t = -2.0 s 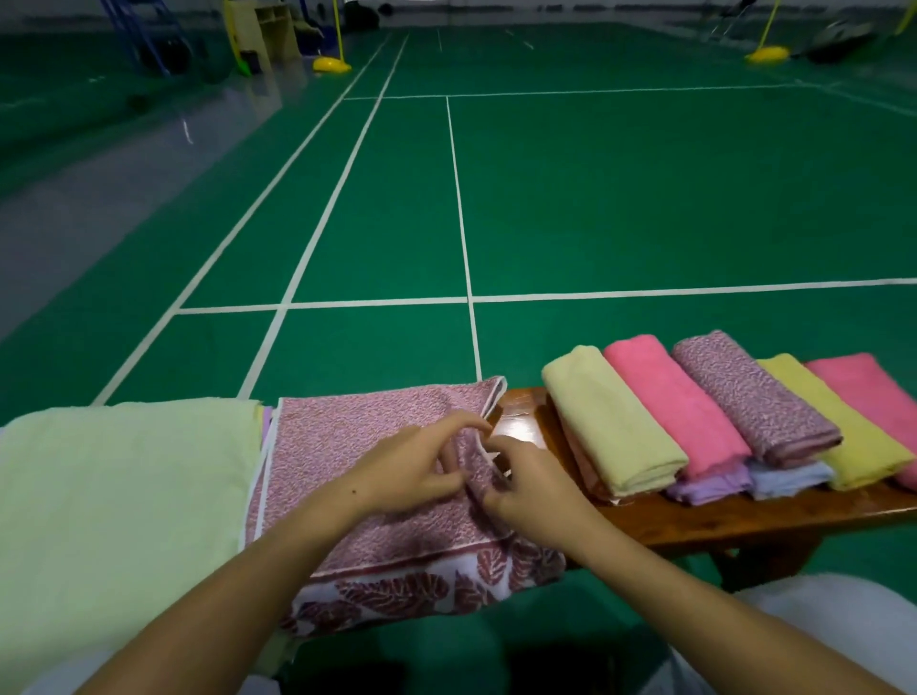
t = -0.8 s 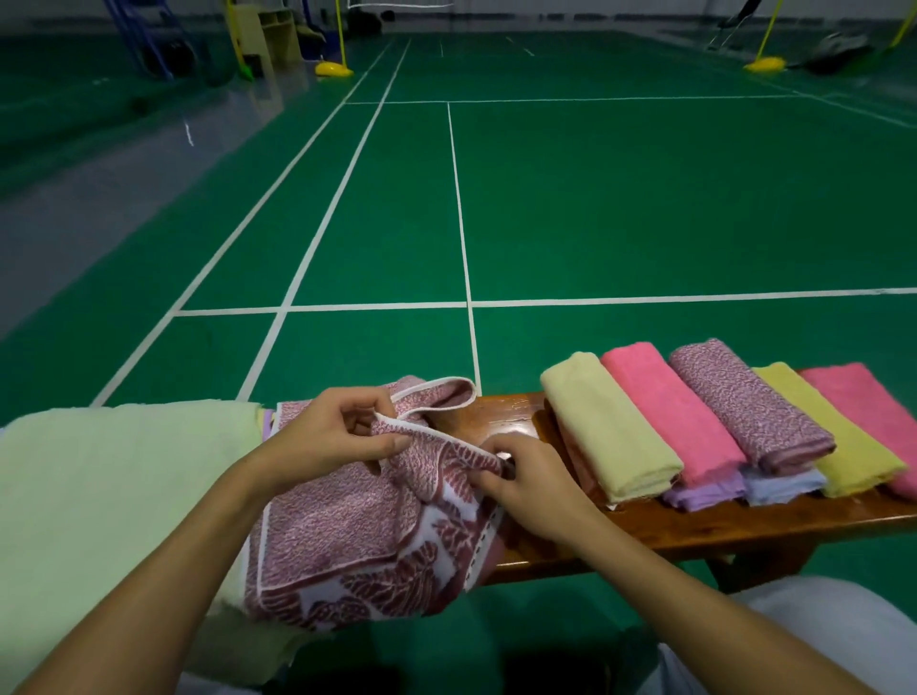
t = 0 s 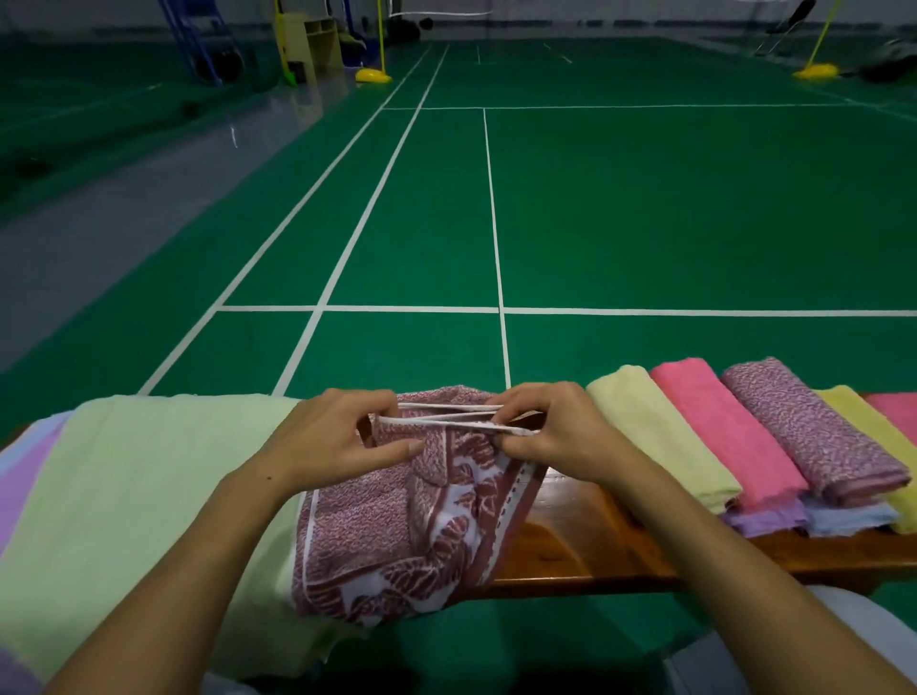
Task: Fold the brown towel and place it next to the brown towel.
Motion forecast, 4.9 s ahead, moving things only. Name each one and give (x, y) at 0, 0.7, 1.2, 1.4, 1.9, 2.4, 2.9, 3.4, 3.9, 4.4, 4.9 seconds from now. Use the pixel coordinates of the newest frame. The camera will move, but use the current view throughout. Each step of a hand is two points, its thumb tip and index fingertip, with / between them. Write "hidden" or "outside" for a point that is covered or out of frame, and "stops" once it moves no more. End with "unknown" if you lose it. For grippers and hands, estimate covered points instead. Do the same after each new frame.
brown speckled towel with leaf pattern: (415, 509) (481, 343) (516, 397) (504, 484) (481, 500) (485, 518) (478, 502) (470, 484) (480, 479) (482, 489) (481, 479)
left hand: (420, 445)/(381, 441) (417, 259)/(397, 238) (423, 259)/(423, 248) (427, 310)/(419, 313) (432, 367)/(417, 355) (447, 473)/(452, 457) (450, 551)/(433, 522) (445, 562)/(447, 532) (443, 524)/(442, 526) (438, 458)/(440, 453) (445, 452)/(450, 427)
right hand: (502, 439)/(495, 429) (539, 258)/(558, 266) (573, 256)/(616, 263) (542, 307)/(563, 308) (518, 365)/(529, 357) (523, 446)/(521, 441) (522, 559)/(520, 523) (519, 552)/(513, 511) (523, 539)/(535, 529) (521, 507)/(516, 454) (525, 445)/(512, 430)

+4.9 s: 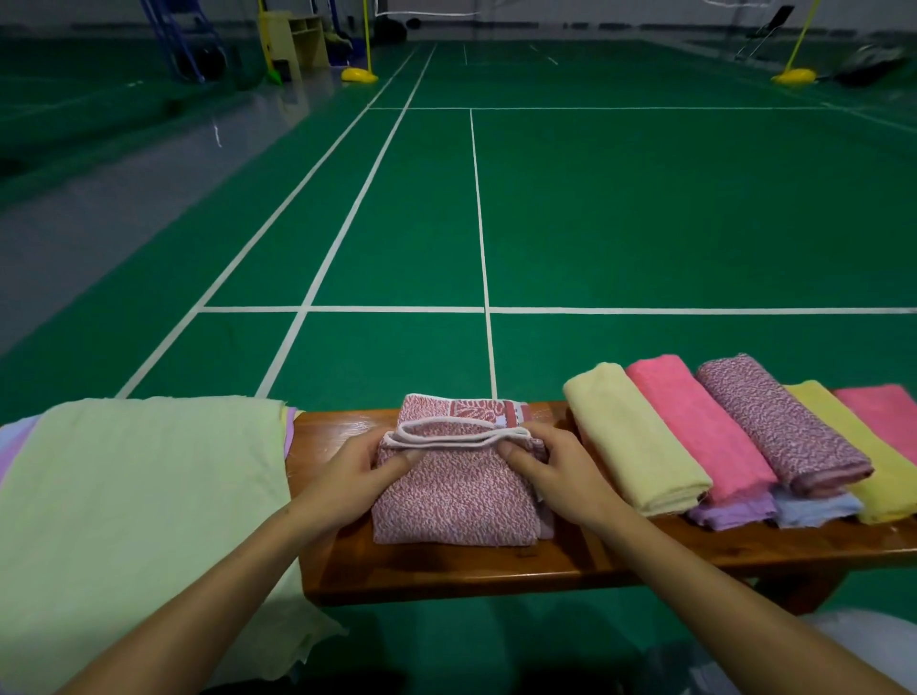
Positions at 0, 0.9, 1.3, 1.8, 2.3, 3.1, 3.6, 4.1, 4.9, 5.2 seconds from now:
brown speckled towel with leaf pattern: (458, 477) (435, 472) (422, 465) (436, 479) (429, 487) (433, 491) (427, 491) (430, 497) (449, 506) (449, 476)
left hand: (422, 451)/(428, 427) (401, 427)/(385, 411) (440, 464)/(438, 425) (425, 483)/(417, 426) (392, 549)/(406, 484) (390, 469)/(389, 460) (396, 466)/(387, 461) (419, 488)/(417, 448) (427, 463)/(411, 438) (414, 431)/(395, 399)
right hand: (502, 443)/(489, 428) (471, 426)/(497, 413) (446, 479)/(445, 438) (483, 480)/(490, 425) (488, 540)/(472, 486) (497, 459)/(510, 480) (482, 451)/(509, 462) (464, 481)/(453, 445) (431, 512)/(468, 429) (450, 508)/(464, 426)

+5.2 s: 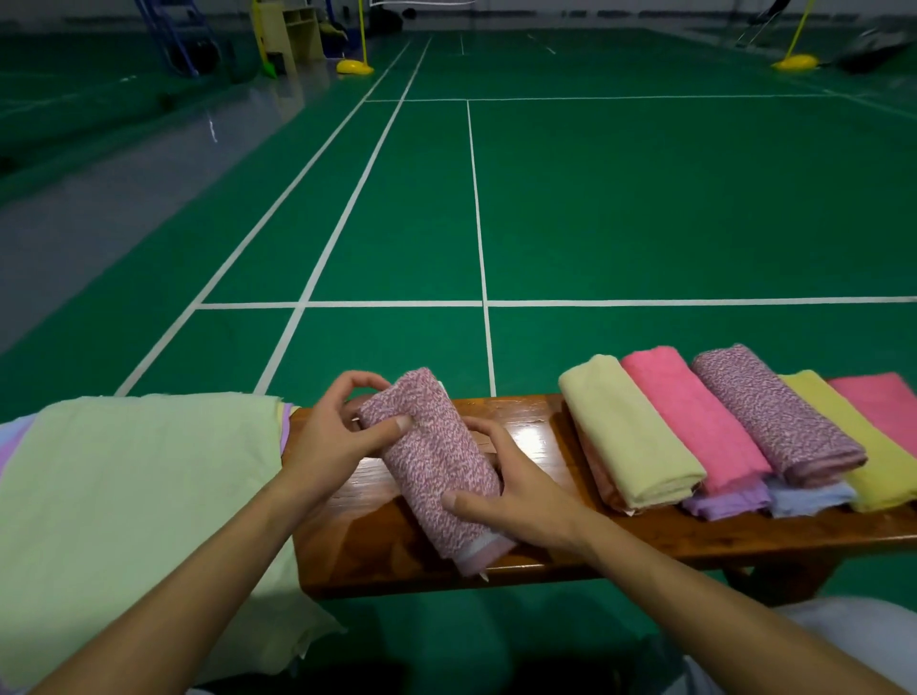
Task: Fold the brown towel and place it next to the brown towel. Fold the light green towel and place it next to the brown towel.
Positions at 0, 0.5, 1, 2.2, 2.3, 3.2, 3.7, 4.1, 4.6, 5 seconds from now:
brown speckled towel with leaf pattern: (437, 470) (594, 419) (840, 394) (832, 391) stops
light green towel: (143, 516) (143, 516) (143, 516) (143, 516) (143, 516) (154, 535) (324, 513) (442, 504) (432, 508) (429, 515)
left hand: (409, 425)/(390, 394) (542, 365)/(517, 338) (817, 343)/(815, 328) (440, 442)/(431, 446) (345, 451)/(336, 457) (104, 491)/(85, 502) (319, 412)/(305, 417) (400, 456)/(386, 464) (344, 473)/(313, 440) (346, 456)/(345, 451)
right hand: (445, 502)/(459, 420) (647, 450)/(651, 386) (895, 432)/(890, 404) (535, 441)/(534, 439) (447, 453)/(450, 455) (257, 451)/(268, 465) (461, 394)/(468, 399) (528, 439)/(497, 417) (528, 440)/(516, 427) (527, 427)/(518, 419)

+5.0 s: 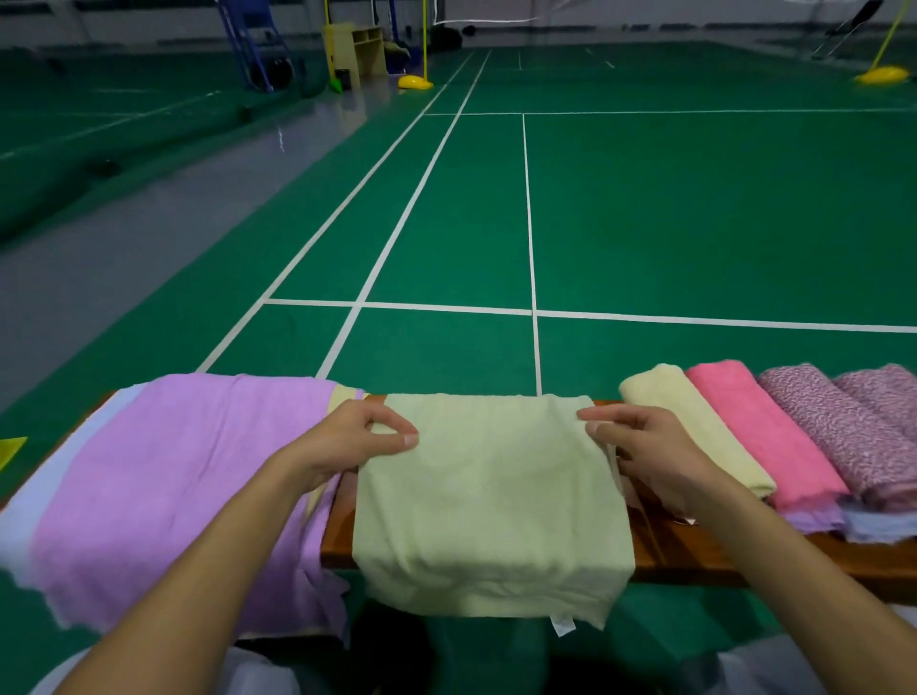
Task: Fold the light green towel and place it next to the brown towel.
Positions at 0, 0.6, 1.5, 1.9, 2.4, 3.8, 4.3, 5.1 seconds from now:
light green towel: (491, 502) (474, 446) (484, 362) (479, 339) (493, 394) (474, 490) (457, 512) (450, 496)
left hand: (418, 439)/(416, 434) (373, 352)/(363, 325) (350, 298)/(342, 267) (306, 223)/(305, 234) (307, 221)/(291, 257) (481, 438)/(477, 441) (512, 470)/(535, 468) (491, 432)/(487, 439)
right hand: (590, 427)/(581, 419) (618, 355)/(628, 318) (642, 281)/(656, 247) (663, 249)/(681, 255) (703, 242)/(727, 265) (572, 471)/(587, 481) (534, 478)/(519, 467) (564, 449)/(553, 452)

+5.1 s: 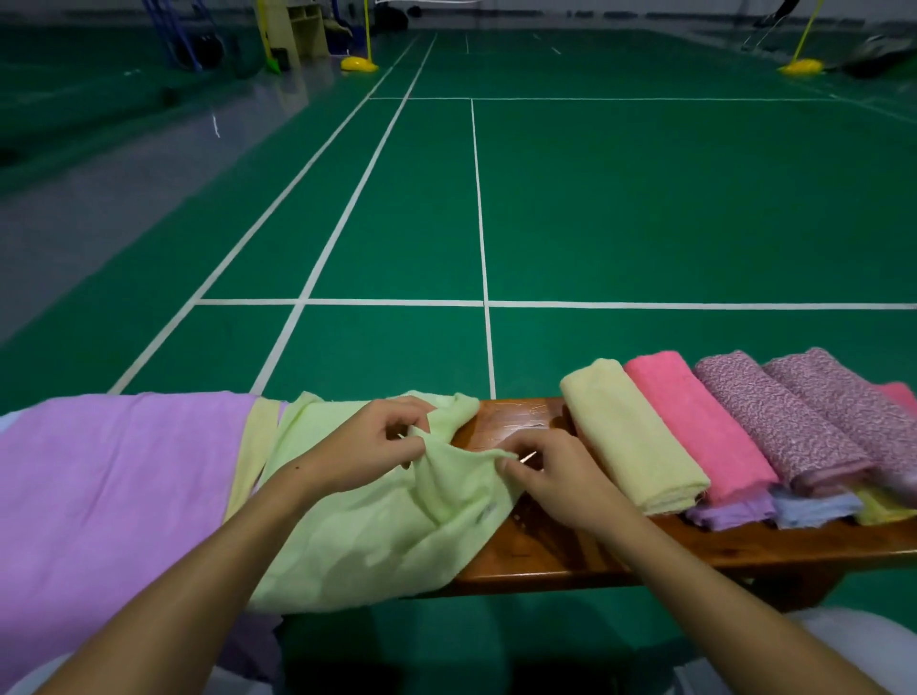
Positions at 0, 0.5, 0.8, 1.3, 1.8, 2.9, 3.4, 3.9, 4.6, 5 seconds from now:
light green towel: (390, 509) (368, 511) (365, 513) (380, 493) (444, 364) (445, 487) (443, 503) (439, 506) (436, 472) (441, 466)
left hand: (419, 446)/(416, 453) (379, 453)/(377, 467) (367, 454)/(370, 471) (408, 419)/(374, 417) (394, 253)/(361, 225) (389, 363)/(375, 362) (397, 359)/(389, 344) (394, 536)/(397, 519) (399, 558)/(387, 520) (392, 524)/(388, 508)
right hand: (500, 456)/(489, 460) (454, 453)/(448, 456) (456, 456)/(448, 452) (482, 405)/(477, 391) (500, 261)/(519, 263) (468, 352)/(477, 345) (480, 350)/(483, 339) (464, 521)/(462, 518) (481, 533)/(485, 509) (484, 521)/(496, 507)

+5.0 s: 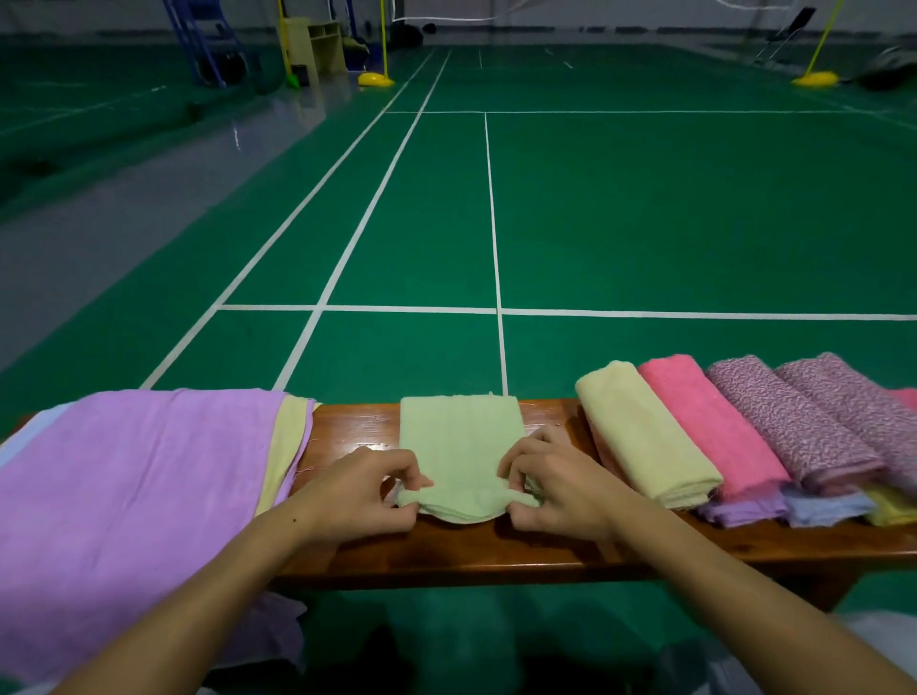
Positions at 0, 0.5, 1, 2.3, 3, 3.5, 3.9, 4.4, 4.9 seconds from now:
light green towel: (463, 461) (470, 514) (469, 489) (461, 482) (463, 465) (460, 466) (460, 482) (446, 486) (456, 500)
left hand: (418, 512)/(415, 498) (409, 522)/(405, 522) (431, 464)/(424, 439) (436, 475)/(426, 426) (420, 525)/(433, 485) (409, 457)/(405, 467) (411, 436)/(409, 450) (445, 454)/(434, 443) (441, 454)/(410, 458)
right hand: (506, 511)/(518, 499) (512, 512)/(523, 522) (497, 439)/(494, 425) (493, 470)/(495, 428) (508, 513)/(500, 484) (514, 457)/(516, 472) (507, 433)/(513, 463) (452, 458)/(450, 430) (460, 476)/(483, 470)

